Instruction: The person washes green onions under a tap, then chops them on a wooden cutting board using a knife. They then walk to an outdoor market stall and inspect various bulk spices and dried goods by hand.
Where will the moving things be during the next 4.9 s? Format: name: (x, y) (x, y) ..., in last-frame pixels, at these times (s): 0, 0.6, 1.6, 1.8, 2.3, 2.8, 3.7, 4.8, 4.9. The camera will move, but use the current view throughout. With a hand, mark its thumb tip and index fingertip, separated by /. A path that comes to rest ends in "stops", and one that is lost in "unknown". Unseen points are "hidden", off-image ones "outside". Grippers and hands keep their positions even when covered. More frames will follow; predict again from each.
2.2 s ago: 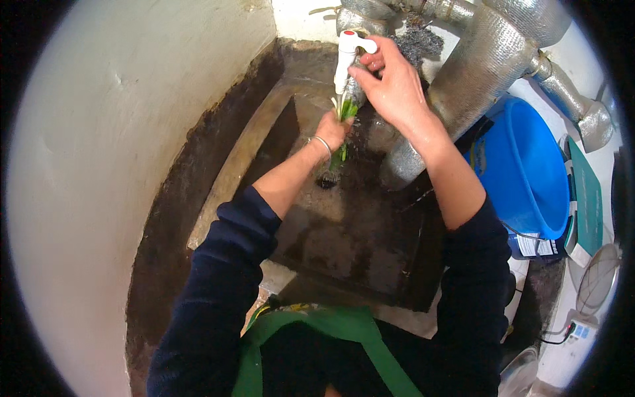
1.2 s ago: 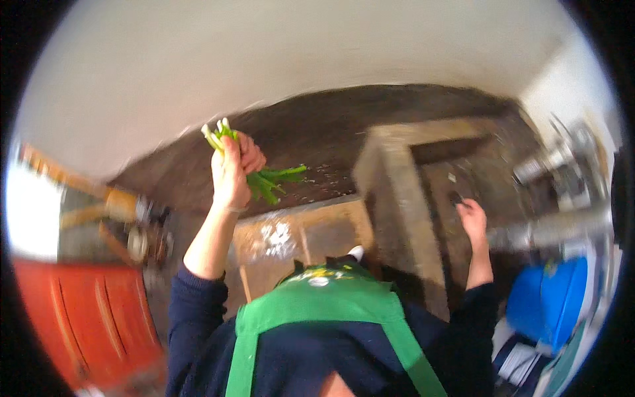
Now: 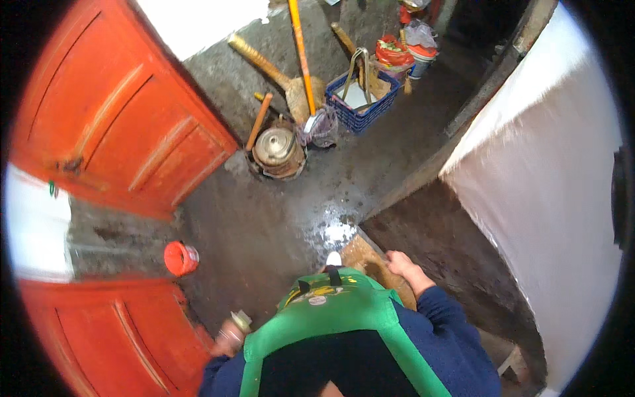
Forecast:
bunch of green onions: (239, 323) hidden hidden hidden hidden hidden outside outside outside
left hand: (218, 289)/(219, 288) (250, 224)/(251, 224) (366, 87)/(365, 89) (384, 82)/(383, 83) (418, 55)/(416, 57) (444, 35)/(442, 34) outside outside outside
right hand: (386, 262)/(386, 258) (348, 153)/(347, 152) (442, 99)/(443, 103) (452, 92)/(452, 95) (478, 94)/(477, 98) (478, 51)/(478, 52) (469, 36)/(471, 38) outside outside

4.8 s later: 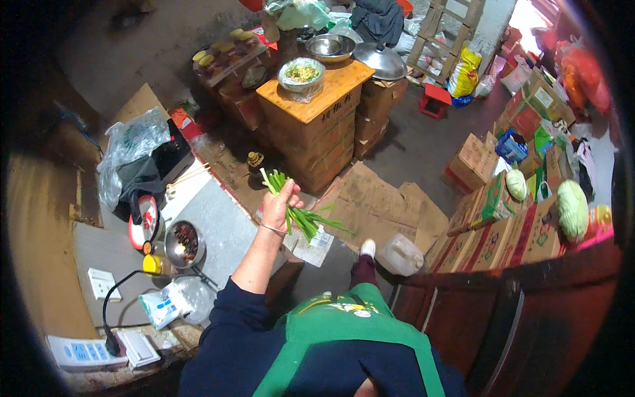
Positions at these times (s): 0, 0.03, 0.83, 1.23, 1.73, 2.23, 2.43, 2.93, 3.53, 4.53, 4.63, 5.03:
bunch of green onions: (295, 206) (294, 200) (301, 116) (299, 107) (281, 112) (324, 87) (331, 91) (332, 91) (335, 89) (334, 91) stops
large metal pot lid: (380, 61) (380, 61) (380, 61) (380, 61) (379, 59) (387, 59) (395, 50) (369, 40) (354, 43) stops
steel cleaver: hidden hidden hidden hidden hidden hidden hidden (396, 75) (396, 75) (414, 64) (406, 58) (353, 77)
left hand: (292, 180)/(292, 184) (293, 174)/(293, 176) (295, 97)/(292, 101) (286, 94)/(284, 96) (273, 99)/(269, 99) (328, 88)/(325, 85) (336, 90)/(332, 89) (337, 91)/(334, 87) (340, 91)/(334, 81) (344, 94)/(328, 87) (343, 95)/(326, 88) (344, 100)/(334, 91)
right hand: (395, 327)/(398, 326) (397, 322)/(400, 321) (373, 111)/(370, 110) (355, 74)/(356, 76) (382, 62)/(387, 55) (388, 56)/(388, 51) (396, 47)/(396, 43) (369, 38)/(369, 32) (371, 49)/(367, 43) (430, 73)/(423, 69) (420, 69)/(417, 69) (382, 77)/(382, 78)

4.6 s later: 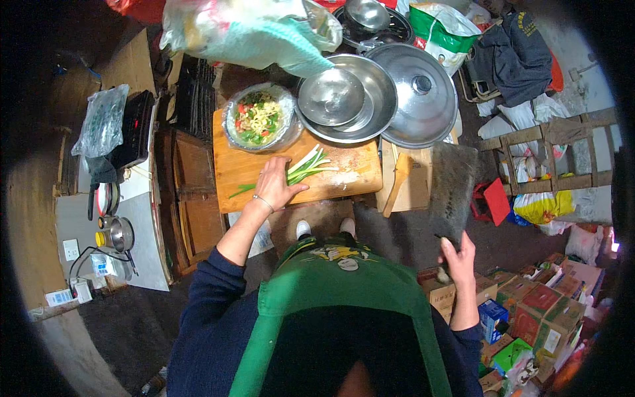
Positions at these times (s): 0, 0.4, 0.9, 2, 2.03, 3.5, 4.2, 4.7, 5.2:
bunch of green onions: (295, 173) (293, 182) (298, 176) (318, 173) (318, 173) (321, 170) (319, 170) stops
steel cleaver: (451, 198) (319, 184) (305, 186) (352, 175) (351, 175) (332, 172) (331, 168) (327, 173) (320, 174)
left hand: (303, 186)/(289, 160) (297, 195)/(291, 177) (298, 192)/(299, 186) (330, 180)/(323, 157) (330, 180)/(324, 157) (326, 181)/(324, 176) (320, 182)/(321, 174) (316, 183)/(314, 179) (312, 185)/(311, 178)
right hand: (444, 242)/(443, 232) (354, 222)/(360, 217) (351, 213)/(349, 204) (378, 213)/(388, 208) (378, 211)/(387, 207) (369, 212)/(368, 199) (367, 209)/(366, 194) (361, 209)/(362, 197) (357, 214)/(357, 201)

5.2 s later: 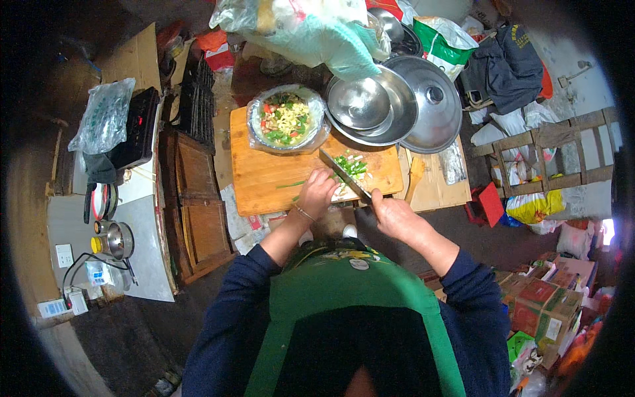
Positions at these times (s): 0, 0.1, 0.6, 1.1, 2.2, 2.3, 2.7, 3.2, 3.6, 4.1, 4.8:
steel cleaver: (346, 177) (351, 175) (343, 178) (340, 181) (334, 190) (330, 190) (335, 188) (334, 184) (332, 184) (332, 186) (331, 180)
left hand: (336, 187)/(336, 181) (335, 188)/(336, 180) (331, 188)/(331, 183) (326, 192)/(325, 188) (315, 192)/(316, 188) (314, 194)/(316, 188) (315, 194)/(319, 186) (309, 198)/(314, 190) (309, 199)/(314, 189) (305, 198)/(311, 190) (303, 197)/(302, 185)
right hand: (382, 214)/(381, 202) (383, 211)/(384, 199) (376, 210)/(378, 200) (374, 215)/(375, 202) (373, 221)/(372, 209) (371, 220)/(369, 208) (368, 216)/(373, 204) (369, 209)/(373, 196) (369, 209)/(373, 197) (367, 212)/(372, 200) (359, 205)/(365, 195)

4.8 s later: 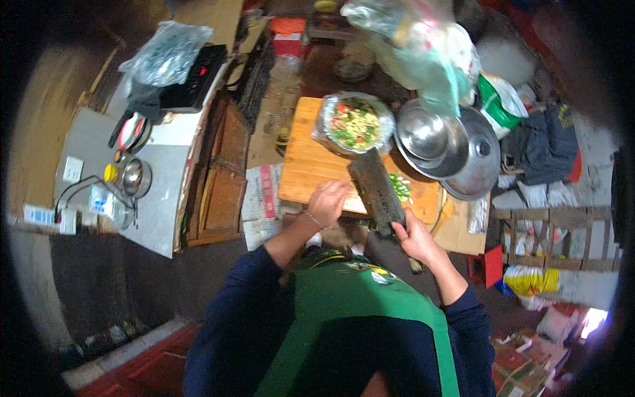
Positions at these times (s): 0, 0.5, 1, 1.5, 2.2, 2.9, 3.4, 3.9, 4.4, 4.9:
steel cleaver: (377, 194) (394, 195) (413, 197) (379, 179) (269, 134) (247, 121) (206, 110) (201, 116) (208, 95) (187, 115)
dark grey cloth: (144, 99) (144, 99) (144, 99) (144, 99) (147, 95) (113, 106) (170, 113) (211, 106) (206, 130) (196, 132)
left hand: (343, 200)/(347, 189) (356, 189)/(355, 169) (369, 199)/(375, 187) (283, 164)/(283, 157) (143, 108)/(141, 101) (98, 100)/(101, 98) (166, 113)/(167, 107) (217, 116)/(214, 103) (194, 117)/(209, 108) (181, 124)/(196, 113)
right hand: (395, 224)/(403, 217) (401, 227)/(399, 221) (422, 231)/(421, 221) (394, 213)/(393, 204) (282, 169)/(289, 166) (260, 151)/(267, 147) (222, 133)/(225, 128) (213, 138)/(218, 134) (218, 114)/(222, 116) (215, 150)/(205, 125)

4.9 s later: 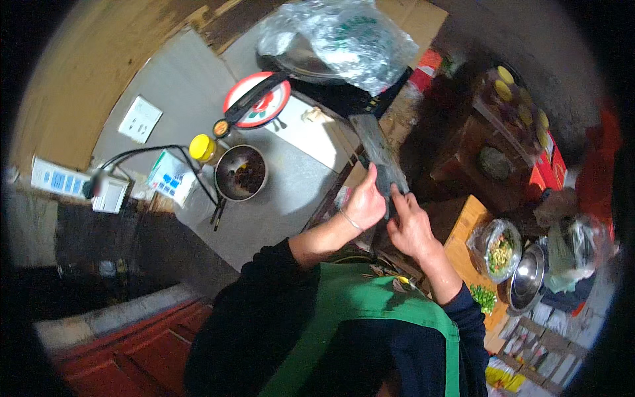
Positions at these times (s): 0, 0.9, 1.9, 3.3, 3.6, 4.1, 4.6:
steel cleaver: (381, 159) (344, 217) (315, 151) stops
dark grey cloth: (382, 187) (282, 226) (244, 227) (246, 168) (238, 199) (255, 196) (267, 204)
small steel bowl of dried chilies: (241, 173) (241, 173) (243, 176) (362, 144) (367, 148) (392, 158) (388, 137)
left hand: (369, 165)/(390, 162) (276, 238)/(271, 222) (249, 235)/(246, 225) (279, 178)/(274, 162) (269, 209)/(261, 194) (281, 216)/(278, 199) (274, 229)/(272, 214)
right hand: (396, 222)/(398, 187) (393, 257)/(371, 243) (277, 178)/(276, 173) (400, 160)/(393, 154) (403, 165)/(396, 158) (420, 180)/(414, 170) (411, 162)/(406, 155)

